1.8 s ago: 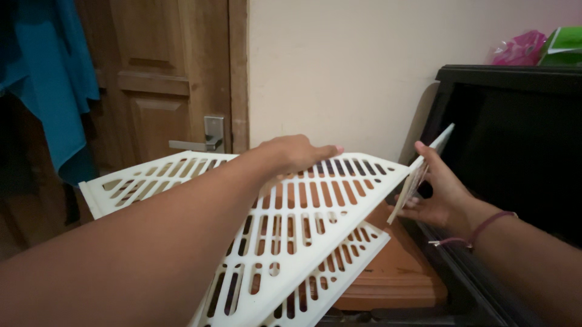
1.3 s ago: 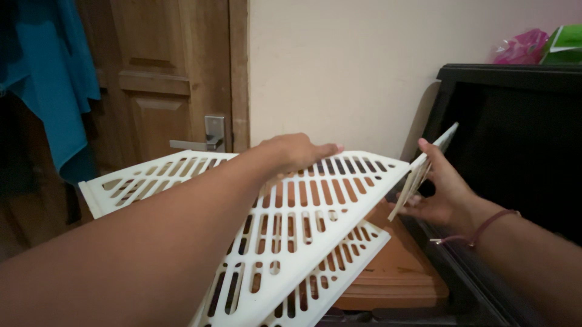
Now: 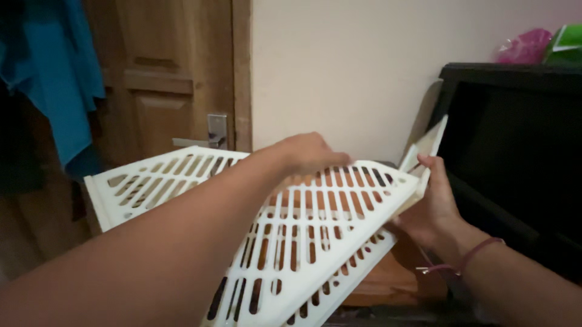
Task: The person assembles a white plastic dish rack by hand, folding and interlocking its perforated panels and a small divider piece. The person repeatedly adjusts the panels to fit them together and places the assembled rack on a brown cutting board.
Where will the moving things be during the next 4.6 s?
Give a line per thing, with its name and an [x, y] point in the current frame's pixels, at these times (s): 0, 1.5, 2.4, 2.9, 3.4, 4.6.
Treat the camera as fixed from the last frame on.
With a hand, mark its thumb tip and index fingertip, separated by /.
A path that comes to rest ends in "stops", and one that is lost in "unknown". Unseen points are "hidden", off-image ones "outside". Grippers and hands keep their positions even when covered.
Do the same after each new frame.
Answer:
white perforated plastic rack: [268, 223] [237, 244] [221, 244] [222, 248] stops
narrow white plastic divider panel: [422, 159] [456, 142] [441, 145] [440, 148] [427, 157] [423, 161]
left hand: [357, 164]/[333, 176] [399, 187]/[357, 171] [383, 185]/[343, 162] [384, 194]/[343, 170] [383, 194]/[337, 181] [390, 204]/[342, 180]
right hand: [415, 152]/[384, 166] [458, 150]/[429, 141] [445, 144]/[426, 141] [441, 154]/[427, 156] [427, 162]/[407, 162] [427, 173]/[401, 154]

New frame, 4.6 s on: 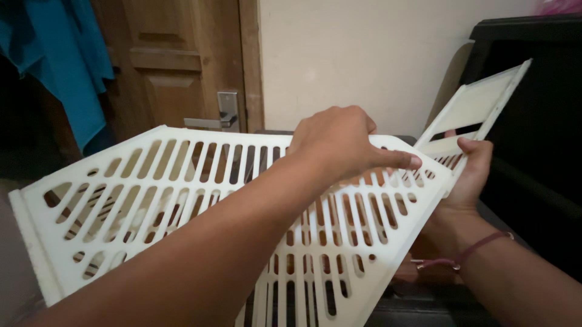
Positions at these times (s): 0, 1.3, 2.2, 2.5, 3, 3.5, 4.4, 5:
narrow white plastic divider panel: [462, 127] [463, 148] [459, 154] [461, 152] [464, 153] [469, 153] [468, 157] [456, 156]
left hand: [422, 174]/[367, 149] [424, 184]/[371, 180] [422, 185]/[366, 178] [423, 178]/[368, 172] [422, 181]/[367, 164] [421, 182]/[364, 178] [423, 189]/[368, 179] [423, 186]/[370, 177]
right hand: [466, 140]/[435, 121] [469, 164]/[435, 147] [467, 166]/[431, 153] [465, 166]/[431, 150] [468, 166]/[435, 152] [469, 168]/[438, 152] [467, 171]/[437, 157] [460, 169]/[426, 154]

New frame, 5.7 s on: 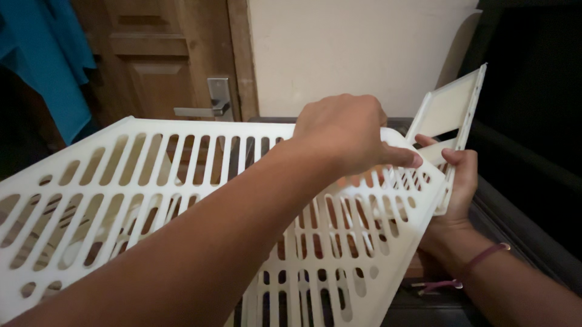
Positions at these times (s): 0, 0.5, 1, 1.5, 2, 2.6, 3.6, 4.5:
white perforated plastic rack: [218, 218] [219, 224] [222, 230] [220, 235] [219, 236] [211, 237] [214, 244] [213, 244]
narrow white plastic divider panel: [444, 134] [448, 139] [456, 137] [455, 135] [448, 135] [455, 130] [466, 138] [466, 135]
left hand: [422, 173]/[367, 161] [423, 176]/[367, 171] [423, 176]/[380, 172] [432, 154]/[402, 173] [417, 151]/[399, 161] [416, 153]/[394, 158] [425, 149]/[403, 152] [423, 152]/[403, 156]
right hand: [450, 152]/[412, 136] [459, 150]/[419, 137] [463, 153]/[428, 139] [455, 148]/[428, 139] [450, 147]/[420, 143] [460, 150]/[425, 142] [471, 146]/[434, 144] [466, 149]/[434, 144]

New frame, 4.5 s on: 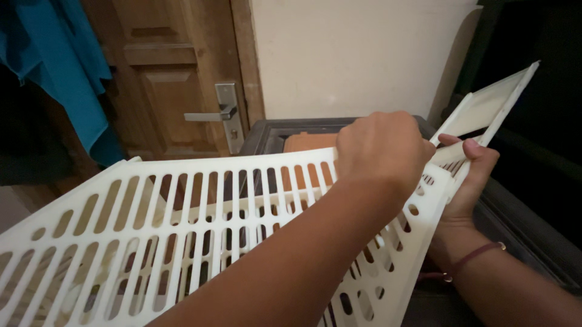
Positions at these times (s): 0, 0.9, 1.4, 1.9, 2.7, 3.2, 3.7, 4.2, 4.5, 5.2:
white perforated plastic rack: [218, 247] [220, 239] [264, 176] [250, 174] [246, 187] [245, 186] [269, 142] [290, 74] [270, 128] [213, 164]
narrow white plastic divider panel: [471, 130] [451, 124] [440, 135] [441, 140] [472, 138] [472, 130] [469, 129] [512, 77] [475, 89] [448, 128]
left hand: [427, 149]/[406, 153] [421, 147]/[398, 155] [431, 124]/[411, 136] [429, 99]/[415, 95] [377, 227]/[368, 213] [402, 195]/[372, 187] [351, 113]/[365, 98] [317, 53]/[341, 42] [330, 85]/[344, 90] [288, 155]/[295, 159]
right hand: [471, 145]/[438, 140] [452, 140]/[420, 134] [430, 136]/[400, 137] [421, 141]/[392, 149] [461, 115]/[458, 146] [457, 110]/[451, 140] [474, 97]/[451, 129] [549, 37]/[484, 63] [491, 48]/[450, 88] [441, 95]/[428, 137]

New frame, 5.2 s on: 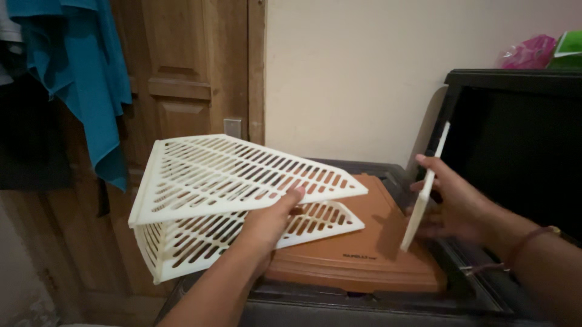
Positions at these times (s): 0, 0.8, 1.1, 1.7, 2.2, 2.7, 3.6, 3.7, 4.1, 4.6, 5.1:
white perforated plastic rack: [232, 195] [231, 202] [247, 205] [245, 203] [245, 205] stops
narrow white plastic divider panel: [427, 183] [411, 172] [416, 176] [435, 184] [434, 188] [433, 189] stops
left hand: [297, 193]/[301, 198] [309, 198]/[311, 198] [335, 196]/[335, 197] [346, 186]/[361, 196] [347, 192]/[366, 205] [345, 191]/[364, 201] [344, 197]/[364, 206] [344, 196]/[363, 203] [348, 194]/[366, 204] [349, 195]/[368, 208] [347, 202]/[359, 232]
right hand: [421, 157]/[412, 190] [428, 154]/[399, 158] [433, 155]/[393, 165] [412, 161]/[400, 180] [413, 165]/[403, 186] [412, 167]/[406, 185] [415, 169]/[406, 191] [414, 169]/[407, 192] [414, 170]/[411, 192] [409, 171]/[409, 191] [409, 176]/[402, 191]

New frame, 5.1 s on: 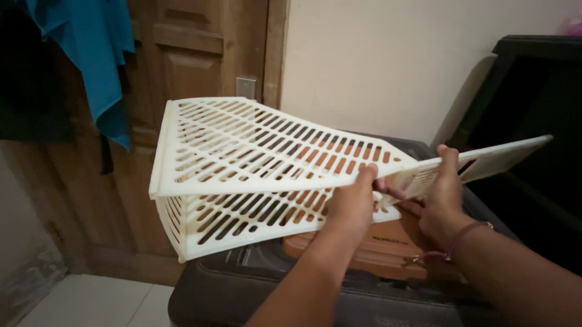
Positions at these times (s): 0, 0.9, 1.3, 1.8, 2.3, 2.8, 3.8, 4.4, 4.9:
white perforated plastic rack: [259, 168] [254, 166] [249, 172] [230, 154] [276, 67] [320, 78] [361, 113] [335, 103] [393, 116]
narrow white plastic divider panel: [466, 166] [467, 171] [436, 179] [431, 191] [400, 196] [390, 201] [410, 255] [420, 250] [390, 255]
left hand: [369, 170]/[378, 202] [371, 170]/[384, 195] [372, 167]/[376, 184] [351, 160]/[352, 155] [360, 155]/[363, 129] [367, 134]/[369, 142] [323, 204]/[335, 207] [376, 194]/[355, 190] [374, 245]/[402, 236]
right hand: [442, 145]/[428, 162] [454, 162]/[426, 170] [433, 176]/[417, 171] [424, 195]/[408, 195] [441, 162]/[426, 170] [390, 158]/[379, 158] [418, 186]/[412, 188] [417, 188]/[413, 198] [425, 182]/[417, 193]

